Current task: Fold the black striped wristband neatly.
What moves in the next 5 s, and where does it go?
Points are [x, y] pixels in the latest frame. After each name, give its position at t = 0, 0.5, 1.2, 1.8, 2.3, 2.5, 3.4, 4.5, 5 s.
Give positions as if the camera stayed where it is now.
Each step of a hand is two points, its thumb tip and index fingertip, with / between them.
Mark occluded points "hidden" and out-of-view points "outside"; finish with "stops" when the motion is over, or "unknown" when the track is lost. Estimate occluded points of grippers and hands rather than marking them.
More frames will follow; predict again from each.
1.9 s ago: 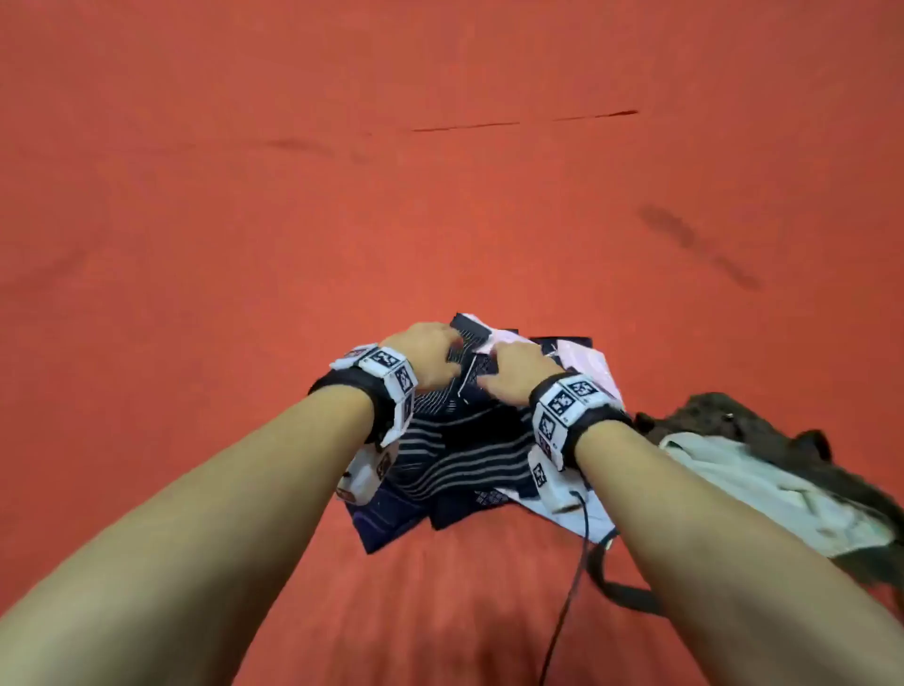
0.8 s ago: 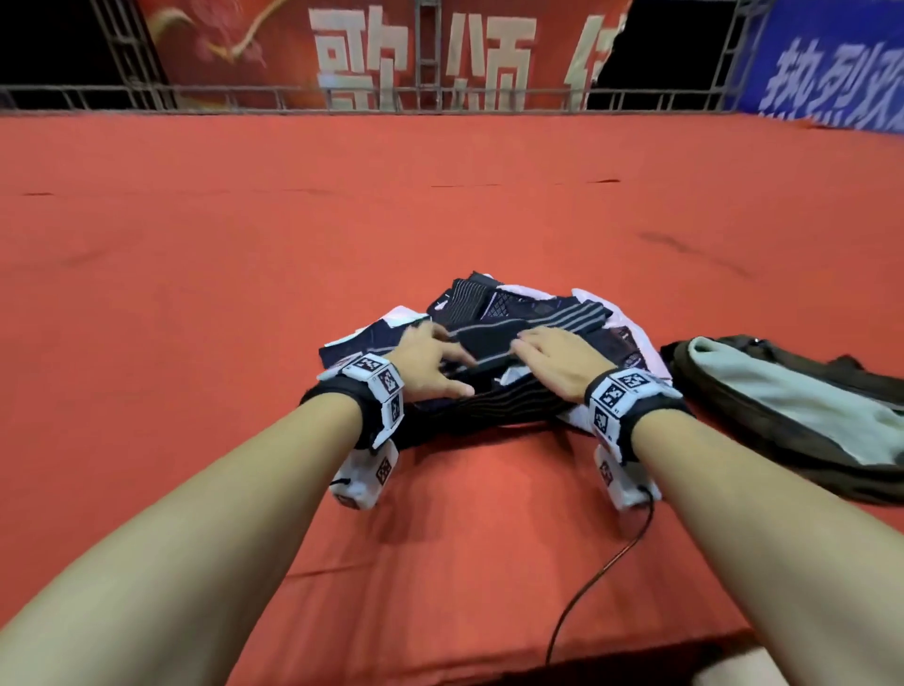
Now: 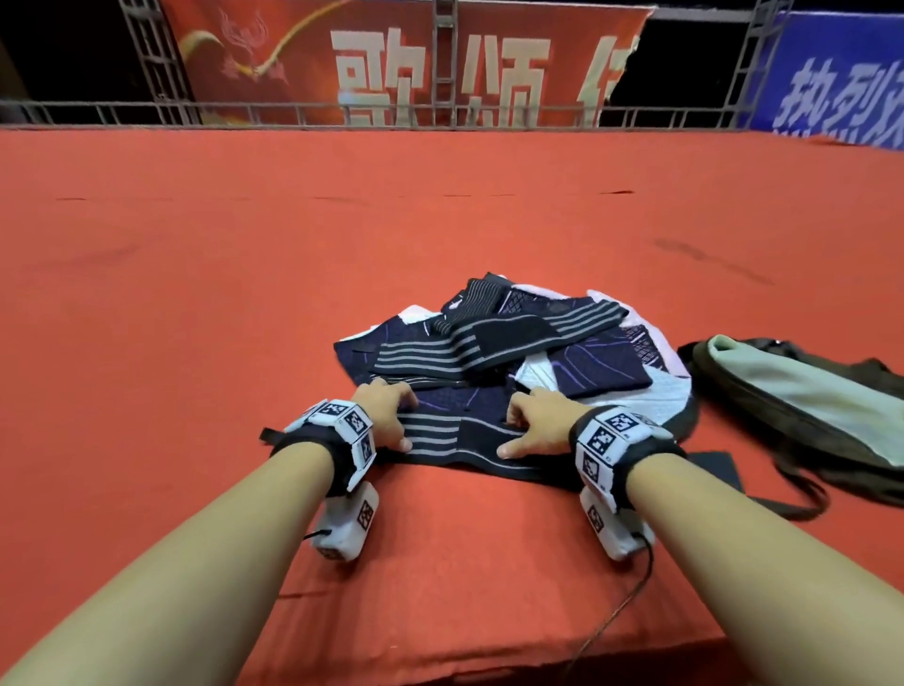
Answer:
black wristband with grey stripes: [477, 443] [488, 434] [481, 450] [483, 403] [485, 346] [469, 386] [423, 340] [408, 320] [421, 328]
left hand: [409, 448]/[413, 403] [391, 379]/[402, 377] [485, 441]/[493, 416] [495, 382]/[486, 380] [474, 282]/[485, 310] [465, 329]/[474, 345] [409, 277]/[421, 277] [397, 266]/[401, 247] [415, 267]/[413, 243]
right hand: [498, 456]/[515, 427] [553, 432]/[561, 433] [531, 451]/[552, 441] [529, 355]/[537, 339] [494, 263]/[502, 248] [475, 330]/[474, 307] [432, 266]/[440, 246] [420, 240]/[427, 252] [429, 255]/[420, 263]

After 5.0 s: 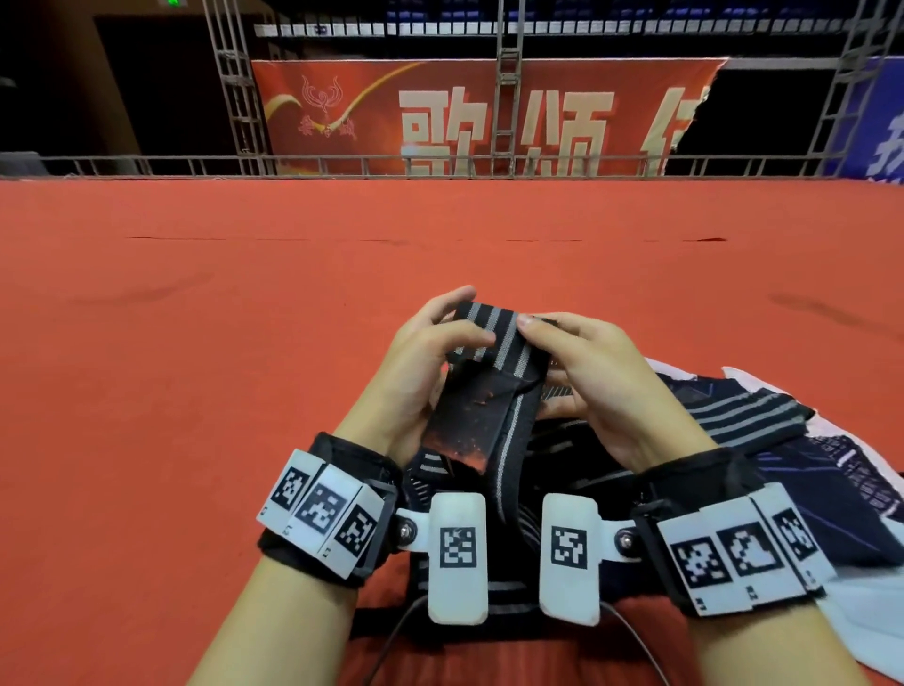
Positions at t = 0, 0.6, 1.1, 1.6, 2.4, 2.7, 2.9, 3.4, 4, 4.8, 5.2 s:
black wristband with grey stripes: [487, 410] [505, 412] [482, 377] [495, 387] [525, 383] [516, 397] [514, 401] [526, 409] [516, 398] [499, 405] [475, 379]
left hand: [496, 334]/[492, 297] [510, 368]/[525, 367] [467, 306]/[472, 300] [480, 315]/[501, 304] [516, 368]/[529, 356] [505, 387]/[519, 353] [505, 375]/[522, 356] [513, 380]/[527, 362] [490, 339]/[519, 367] [480, 343]/[484, 344] [448, 320]/[437, 306]
right hand: [518, 316]/[502, 328] [535, 316]/[530, 317] [492, 361]/[479, 348] [511, 337]/[493, 325] [532, 361]/[537, 299] [520, 386]/[526, 313] [526, 367]/[529, 313] [530, 347]/[538, 307] [543, 338]/[540, 311] [509, 396]/[494, 371] [495, 390]/[493, 380]

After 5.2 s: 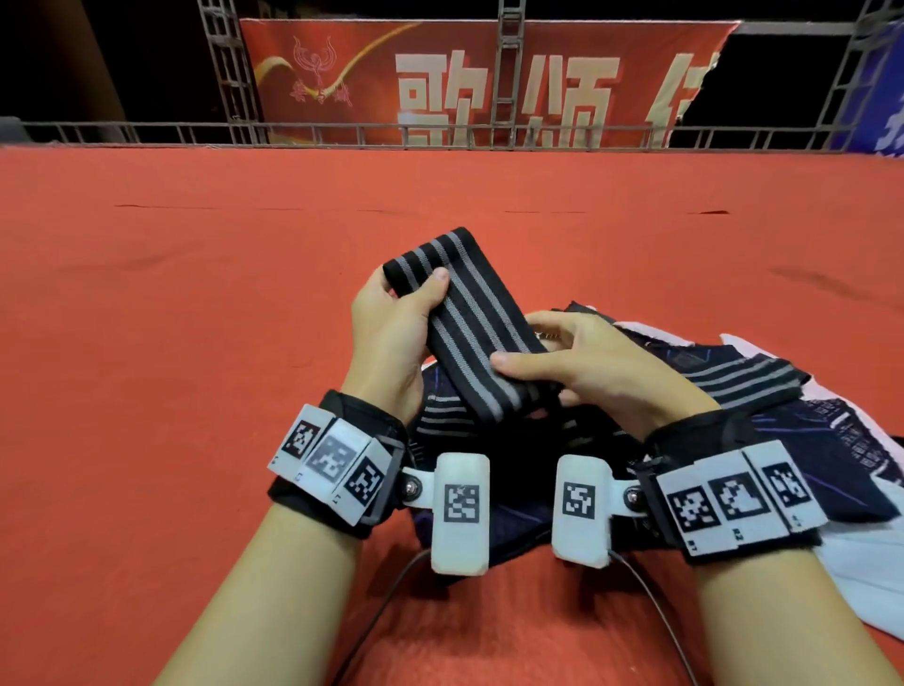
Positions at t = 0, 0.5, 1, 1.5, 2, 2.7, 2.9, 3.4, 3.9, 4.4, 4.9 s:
black wristband with grey stripes: [470, 325] [503, 358] [499, 360] [326, 437] [324, 456] [374, 440] stops
black wristband with grey stripes: [734, 383] [734, 383] [734, 383] [734, 383] [734, 383] [534, 387] [516, 381] [521, 271] [489, 385] [515, 406] [444, 405]
left hand: [445, 278]/[433, 265] [470, 323]/[477, 311] [447, 348]/[452, 309] [294, 396]/[303, 391] [380, 422]/[391, 401] [525, 391]/[530, 348] [512, 386]/[495, 377] [460, 288]/[426, 340] [454, 332]/[457, 331] [441, 362]/[460, 338] [408, 308]/[411, 268]
right hand: [491, 347]/[490, 339] [538, 327]/[541, 301] [538, 350]/[535, 332] [394, 429]/[399, 386] [383, 456]/[377, 427] [545, 406]/[545, 392] [494, 369]/[515, 361] [535, 280]/[542, 263] [504, 375]/[477, 363] [550, 354]/[543, 345] [526, 309]/[562, 282]

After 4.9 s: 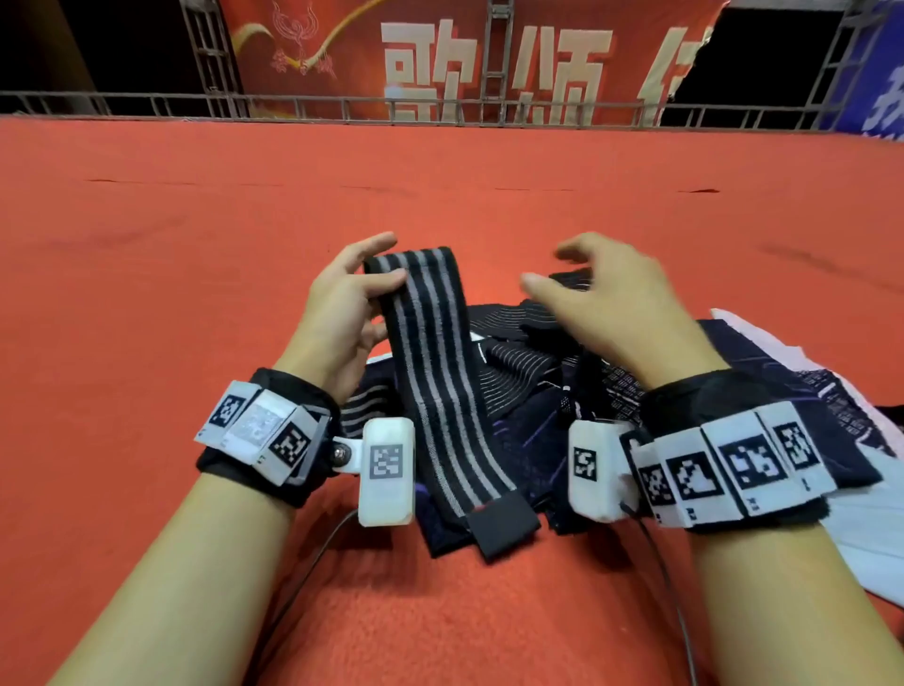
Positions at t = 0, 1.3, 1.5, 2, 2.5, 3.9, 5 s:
black wristband with grey stripes: [438, 375] [445, 306] [459, 314] [452, 348] [443, 357] [457, 327] [468, 314]
left hand: [399, 280]/[401, 239] [408, 268]/[403, 270] [435, 296]/[425, 219] [459, 310]/[450, 327] [441, 326]/[440, 334] [461, 277]/[472, 307] [463, 262]/[470, 276]
right hand: [520, 280]/[556, 253] [450, 363]/[481, 229] [475, 296]/[482, 238] [461, 310]/[462, 283] [475, 273]/[473, 285] [473, 351]/[465, 315] [483, 271]/[463, 292]

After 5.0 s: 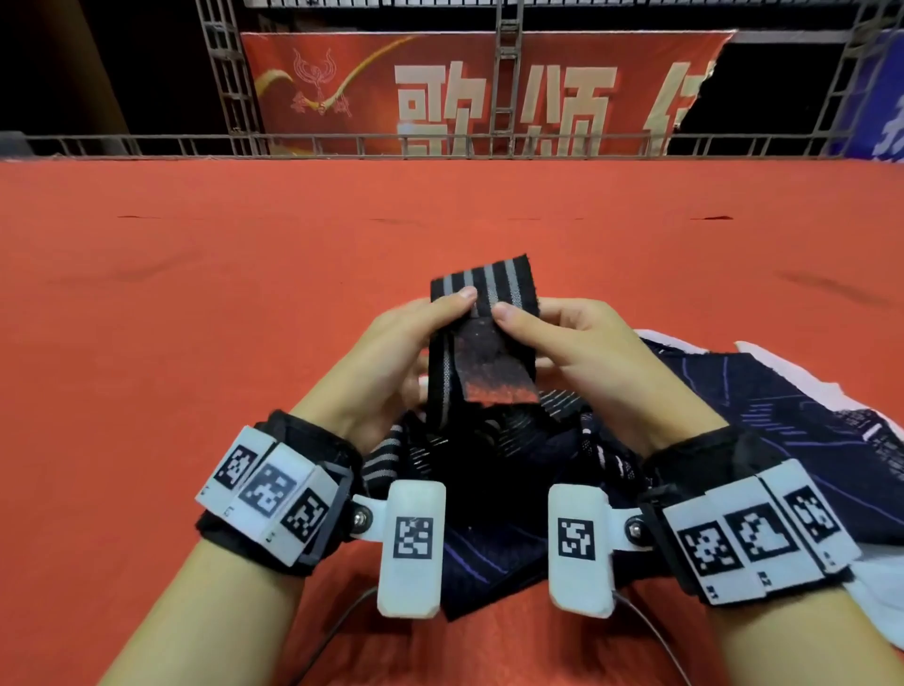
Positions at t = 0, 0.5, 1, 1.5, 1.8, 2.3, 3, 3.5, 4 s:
black wristband with grey stripes: [484, 354] [509, 345] [529, 358] [523, 361] [505, 355] [473, 372] [473, 355] [452, 358] [444, 370]
left hand: [479, 301]/[486, 314] [499, 341]/[516, 348] [533, 376]/[543, 359] [504, 389]/[519, 359] [462, 332]/[480, 330] [450, 344]/[470, 338] [456, 313]/[478, 336] [413, 282]/[454, 310] [418, 293]/[429, 315]
right hand: [500, 311]/[479, 331] [520, 303]/[516, 290] [547, 307]/[554, 273] [542, 307]/[547, 269] [519, 333]/[518, 298] [503, 377]/[472, 353] [476, 361]/[465, 350] [473, 341]/[489, 366] [463, 348]/[466, 367]

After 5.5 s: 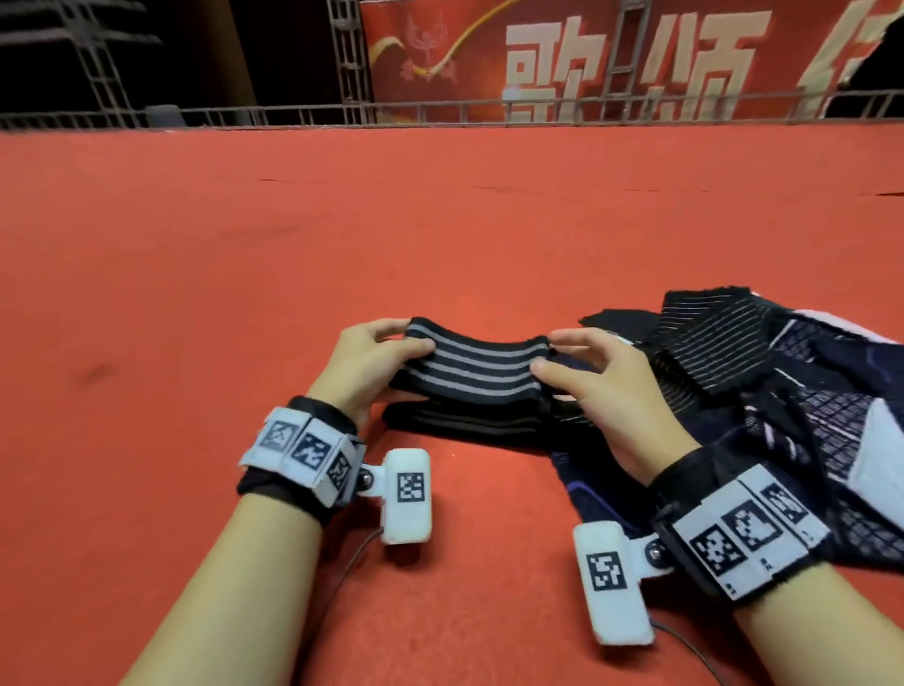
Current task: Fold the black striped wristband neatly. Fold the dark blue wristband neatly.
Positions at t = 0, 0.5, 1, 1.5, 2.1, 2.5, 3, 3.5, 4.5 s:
black wristband with grey stripes: [473, 368] [467, 393] [467, 395] [462, 386] stops
dark blue wristband with purple lines: [847, 361] [847, 361] [847, 361] [847, 361] outside outside [745, 612] [659, 609] [663, 660]
left hand: [435, 344]/[431, 327] [424, 366]/[413, 353] [425, 380]/[419, 361] [472, 290]/[470, 279] outside outside [672, 533]/[645, 513] [629, 575]/[630, 543] [599, 518]/[623, 536]
right hand: [535, 360]/[545, 336] [528, 379]/[537, 364] [521, 412]/[529, 366] [620, 338]/[620, 318] outside outside [817, 603]/[779, 526] [699, 656]/[676, 550] [722, 561]/[714, 513]

